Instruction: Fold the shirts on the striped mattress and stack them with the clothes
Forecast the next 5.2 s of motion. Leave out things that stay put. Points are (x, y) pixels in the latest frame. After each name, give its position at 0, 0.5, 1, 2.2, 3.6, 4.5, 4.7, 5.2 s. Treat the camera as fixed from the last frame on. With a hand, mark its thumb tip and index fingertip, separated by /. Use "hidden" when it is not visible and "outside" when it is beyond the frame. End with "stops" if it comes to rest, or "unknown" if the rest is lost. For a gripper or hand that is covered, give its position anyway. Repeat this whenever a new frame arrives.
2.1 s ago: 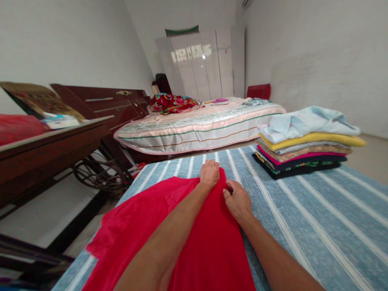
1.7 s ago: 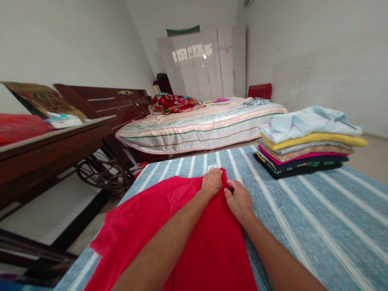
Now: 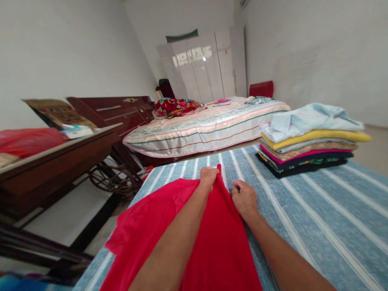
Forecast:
red T-shirt: (205, 247) (193, 252) (192, 252) (196, 246) (194, 259) (192, 269) (197, 264) (205, 277)
left hand: (218, 171)/(219, 171) (197, 190)/(193, 187) (197, 185)/(194, 185) (210, 176)/(212, 174) (203, 183)/(198, 186) (185, 194)/(184, 190) (197, 197)/(195, 190) (211, 209)/(200, 195)
right hand: (236, 189)/(231, 185) (213, 208)/(208, 195) (213, 210)/(207, 199) (234, 194)/(230, 185) (226, 199)/(224, 188) (227, 201)/(225, 191) stops

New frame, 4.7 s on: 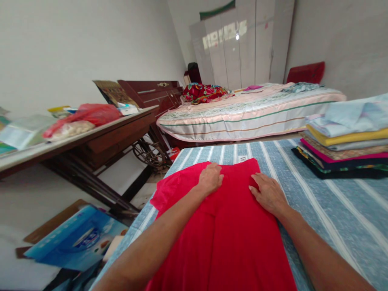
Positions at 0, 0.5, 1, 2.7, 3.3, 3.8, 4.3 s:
red T-shirt: (217, 232) (223, 244) stops
left hand: (223, 177)/(221, 171) (237, 190)/(225, 177) (234, 192)/(219, 180) outside outside outside outside
right hand: (252, 187)/(251, 177) (252, 187)/(252, 178) (248, 196)/(250, 183) (243, 286)/(246, 246) outside outside outside

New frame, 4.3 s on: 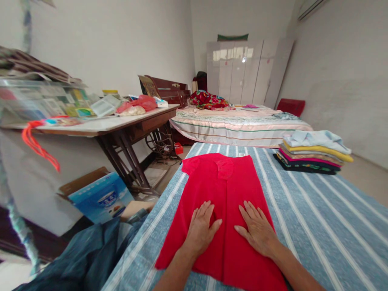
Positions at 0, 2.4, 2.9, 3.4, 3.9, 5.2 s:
red T-shirt: (222, 206) (231, 197) (232, 199) (236, 203) (239, 208) (240, 202)
right hand: (235, 226)/(240, 207) (243, 159)/(242, 160) (246, 160)/(244, 163) (247, 162)/(246, 163) (252, 171)/(253, 167) (235, 288)/(227, 262)

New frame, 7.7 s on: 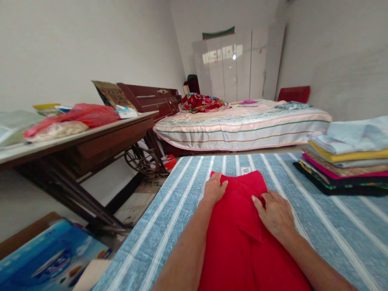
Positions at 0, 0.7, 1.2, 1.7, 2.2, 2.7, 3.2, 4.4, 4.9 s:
left hand: (225, 181)/(222, 174) (216, 182)/(220, 175) (221, 182)/(220, 176) (221, 182)/(220, 176) (226, 183)/(223, 178) (227, 184)/(223, 177) (226, 185)/(224, 179) (210, 181)/(211, 183) (216, 181)/(214, 180)
right hand: (255, 197)/(260, 200) (259, 198)/(264, 198) (250, 203)/(248, 198) (238, 220)/(238, 202) (238, 219)/(238, 203) (239, 219)/(238, 199) (239, 219)/(237, 202) (260, 198)/(259, 200) (261, 196)/(265, 183)

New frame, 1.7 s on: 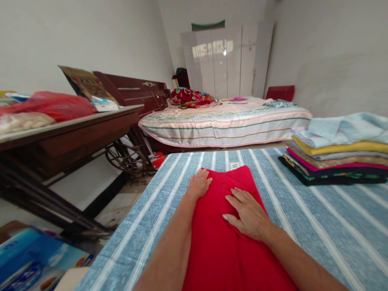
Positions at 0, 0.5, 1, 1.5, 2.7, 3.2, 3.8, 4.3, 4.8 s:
red T-shirt: (227, 242) (227, 242) (227, 242) (227, 242) (228, 243) (229, 240) (227, 241) outside outside
left hand: (210, 179)/(209, 173) (215, 180)/(212, 175) (215, 181)/(212, 174) (215, 181)/(213, 175) (199, 178)/(200, 181) (204, 178)/(203, 177) (209, 174)/(204, 174) outside outside
right hand: (226, 216)/(226, 198) (226, 215)/(226, 199) (227, 215)/(226, 195) (227, 215)/(226, 198) (247, 193)/(246, 195) (249, 191)/(253, 178) (239, 173)/(243, 172) outside outside

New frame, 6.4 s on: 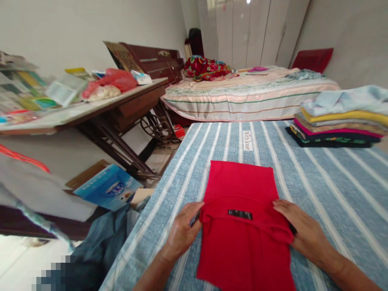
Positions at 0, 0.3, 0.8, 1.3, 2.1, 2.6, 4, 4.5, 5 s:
red T-shirt: (242, 216) (242, 214) (235, 181) (234, 175) (234, 170) (232, 171) stops
left hand: (201, 217)/(206, 204) (202, 216)/(211, 208) (215, 135)/(217, 136) (213, 140)/(215, 139) (221, 134)/(218, 137) (220, 134)/(219, 135) (228, 139)/(224, 136) stops
right hand: (278, 226)/(273, 208) (281, 224)/(272, 216) (254, 125)/(254, 127) (246, 138)/(248, 138) (246, 140)/(249, 141) (246, 139)/(248, 139) (251, 142)/(252, 141) stops

